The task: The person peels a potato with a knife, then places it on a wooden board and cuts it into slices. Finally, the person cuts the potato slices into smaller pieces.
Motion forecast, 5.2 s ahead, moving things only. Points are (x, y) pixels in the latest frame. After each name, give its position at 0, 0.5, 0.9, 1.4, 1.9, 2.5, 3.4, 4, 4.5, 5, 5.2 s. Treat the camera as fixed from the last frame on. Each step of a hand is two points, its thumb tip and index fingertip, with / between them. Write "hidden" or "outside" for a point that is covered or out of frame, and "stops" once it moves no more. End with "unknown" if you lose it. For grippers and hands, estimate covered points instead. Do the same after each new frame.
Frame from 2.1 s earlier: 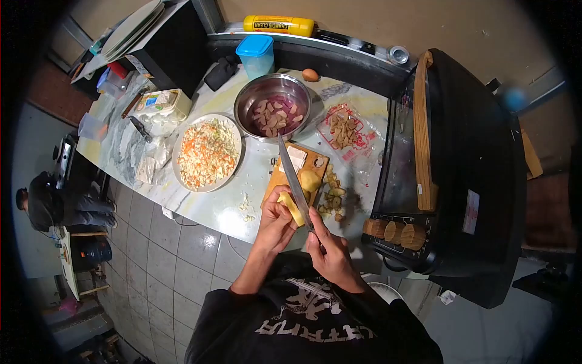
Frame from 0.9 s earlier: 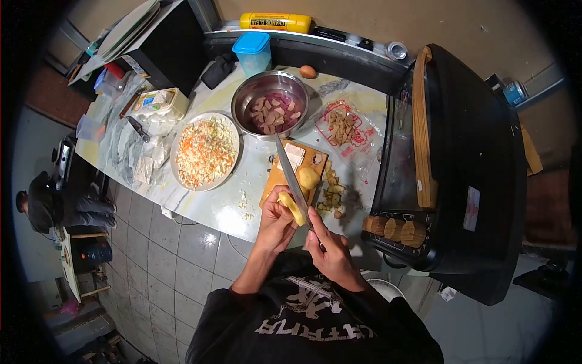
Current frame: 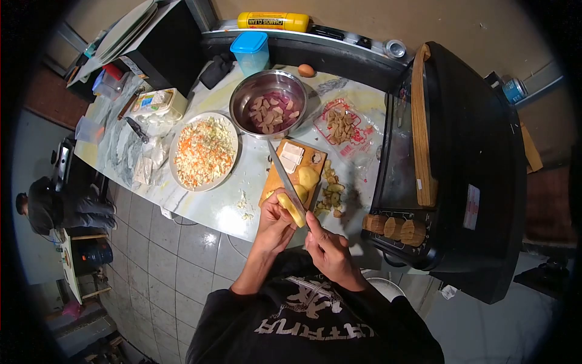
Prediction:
kitchen knife with black handle: (290, 189) (287, 191) (284, 197) (284, 196) (281, 198) (283, 192) (290, 196) (282, 210) (284, 212) (284, 217) (279, 220)
peeled potato piece: (291, 209) (291, 211) (290, 215) (289, 216) (286, 216) (290, 213) (287, 214) (280, 221) (286, 225) (288, 221) (282, 223)
left hand: (285, 211)/(292, 196) (288, 214)/(290, 203) (289, 222)/(293, 208) (295, 227)/(294, 209) (297, 228)/(293, 210) (281, 211)/(290, 204) (289, 216)/(291, 204) (278, 227)/(283, 217) (283, 233)/(290, 215) (291, 230)/(288, 211) (277, 234)/(285, 217)
right hand: (310, 235)/(309, 210) (311, 239)/(308, 215) (311, 245)/(305, 221) (310, 248)/(306, 222) (310, 248)/(303, 223) (310, 244)/(305, 220) (311, 250)/(309, 226) (311, 256)/(308, 234) (314, 255)/(308, 238) stops

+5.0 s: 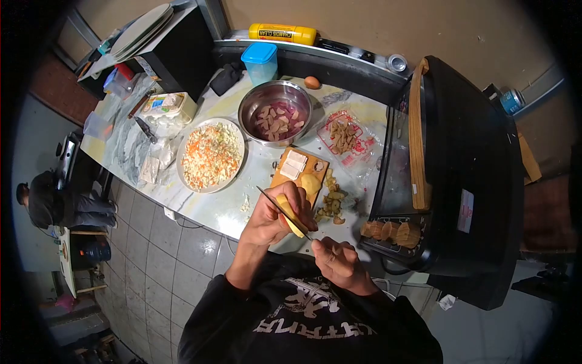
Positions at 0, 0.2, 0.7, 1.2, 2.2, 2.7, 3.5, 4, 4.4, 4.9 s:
kitchen knife with black handle: (286, 216) (282, 218) (295, 209) (291, 215) (297, 218) (292, 217) (295, 218) (297, 216) (306, 213) (301, 215)
peeled potato piece: (291, 217) (285, 218) (290, 213) (287, 217) (283, 217) (277, 216) (279, 212) (277, 207) (285, 203) (275, 203)
left hand: (293, 224)/(291, 209) (280, 227)/(289, 214) (282, 217)/(292, 198) (286, 222)/(289, 207) (282, 224)/(288, 207) (286, 228)/(280, 209) (277, 215)/(280, 205) (282, 217)/(281, 205) (275, 198)/(286, 195) (280, 207)/(280, 196)
right hand: (315, 252)/(309, 236) (316, 254)/(307, 237) (315, 250)/(315, 231) (314, 255)/(313, 236) (314, 258)/(314, 240) (316, 261)/(311, 238) (317, 259)/(314, 239) (319, 259)/(313, 236) (322, 248)/(321, 230) (323, 256)/(318, 236)

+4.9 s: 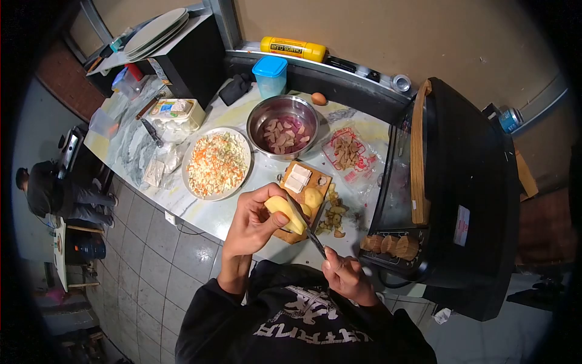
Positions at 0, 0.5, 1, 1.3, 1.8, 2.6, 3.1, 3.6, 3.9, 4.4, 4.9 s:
kitchen knife with black handle: (306, 227) (312, 223) (307, 225) (309, 229) (309, 219) (315, 215) (312, 212) (309, 221) (317, 220) (314, 228) (308, 221)
peeled potato piece: (286, 213) (291, 207) (283, 211) (282, 214) (285, 202) (299, 214) (297, 211) (291, 216) (297, 213) (294, 216) (289, 215)
left hand: (291, 217)/(290, 207) (281, 203)/(289, 193) (283, 214)/(287, 203) (291, 224)/(289, 207) (271, 195)/(283, 184) (297, 213)/(303, 201) (282, 206)/(297, 193) (295, 220)/(294, 200) (301, 223)/(306, 201) (292, 222)/(297, 204) (294, 225)/(291, 204)
right hand: (326, 266)/(322, 247) (325, 262)/(325, 244) (329, 267)/(325, 247) (331, 269)/(326, 251) (328, 260)/(325, 240) (327, 256)/(328, 235) (319, 251)/(321, 230) (325, 258)/(322, 238) (322, 255)/(323, 238) (326, 260)/(324, 242) (326, 262)/(324, 242)

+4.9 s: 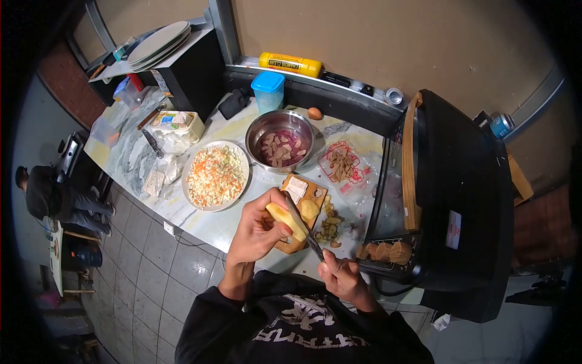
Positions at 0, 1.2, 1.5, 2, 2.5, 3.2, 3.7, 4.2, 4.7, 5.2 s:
kitchen knife with black handle: (305, 229) (296, 231) (294, 231) (299, 226) (291, 230) (296, 224) (292, 231) (296, 225) (293, 231) (293, 225)
peeled potato piece: (286, 221) (275, 216) (272, 216) (279, 208) (271, 215) (275, 206) (268, 211) (273, 198) (268, 206) (269, 197)
left hand: (291, 230)/(288, 211) (278, 219)/(275, 210) (277, 220)/(275, 211) (271, 203)/(280, 206) (271, 215)/(269, 212) (264, 198)/(274, 194) (268, 210)/(269, 198) (261, 195)/(276, 189) (265, 204)/(270, 196) (261, 192)/(271, 183)

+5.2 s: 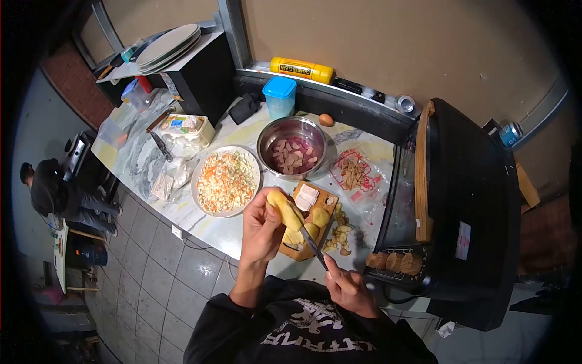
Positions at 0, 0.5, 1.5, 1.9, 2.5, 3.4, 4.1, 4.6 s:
kitchen knife with black handle: (306, 236) (304, 240) (310, 231) (312, 224) (314, 212) stops
peeled potato piece: (286, 209) (279, 213) (293, 208) (299, 215) (310, 224) (307, 230) (303, 228) (303, 224)
left hand: (277, 205)/(287, 195) (275, 208)/(278, 196) (284, 202)/(291, 186) (289, 216)/(297, 201) (300, 223)/(310, 208) (302, 226)/(304, 203) (300, 223)/(304, 216) (289, 217)/(306, 217)
right hand: (329, 278)/(325, 253) (331, 283)/(325, 256) (326, 269)/(324, 245) (324, 264)/(325, 240) (325, 256)/(325, 229) (325, 265)/(327, 238) (332, 261)/(326, 236) (322, 262)/(321, 238)

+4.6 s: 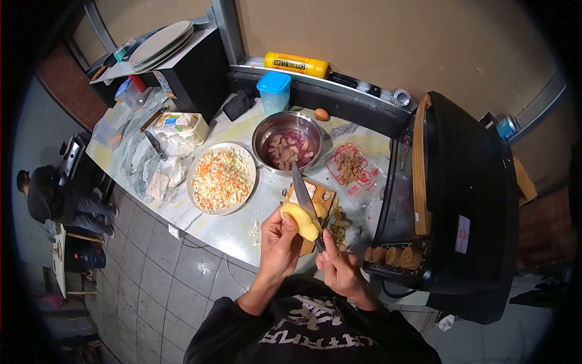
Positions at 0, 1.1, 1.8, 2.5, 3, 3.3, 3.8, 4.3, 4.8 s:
kitchen knife with black handle: (309, 208) (305, 218) (308, 215) (310, 214) (307, 222) (306, 221) (304, 224) (306, 219) (303, 225)
peeled potato piece: (301, 220) (298, 224) (300, 220) (301, 219) (293, 221) (295, 217) (290, 219) (293, 211) (287, 215)
left hand: (286, 214)/(304, 213) (294, 221)/(301, 216) (291, 219)/(303, 210) (284, 211)/(300, 203) (287, 213)/(291, 206) (279, 213)/(297, 204) (282, 211)/(289, 211) (278, 206)/(296, 201) (277, 206)/(284, 202)
right hand: (320, 258)/(319, 234) (329, 264)/(321, 239) (327, 262)/(323, 237) (325, 261)/(324, 237) (329, 268)/(323, 241) (327, 262)/(324, 239) (329, 269)/(323, 242) (325, 261)/(322, 238) (330, 270)/(323, 242)

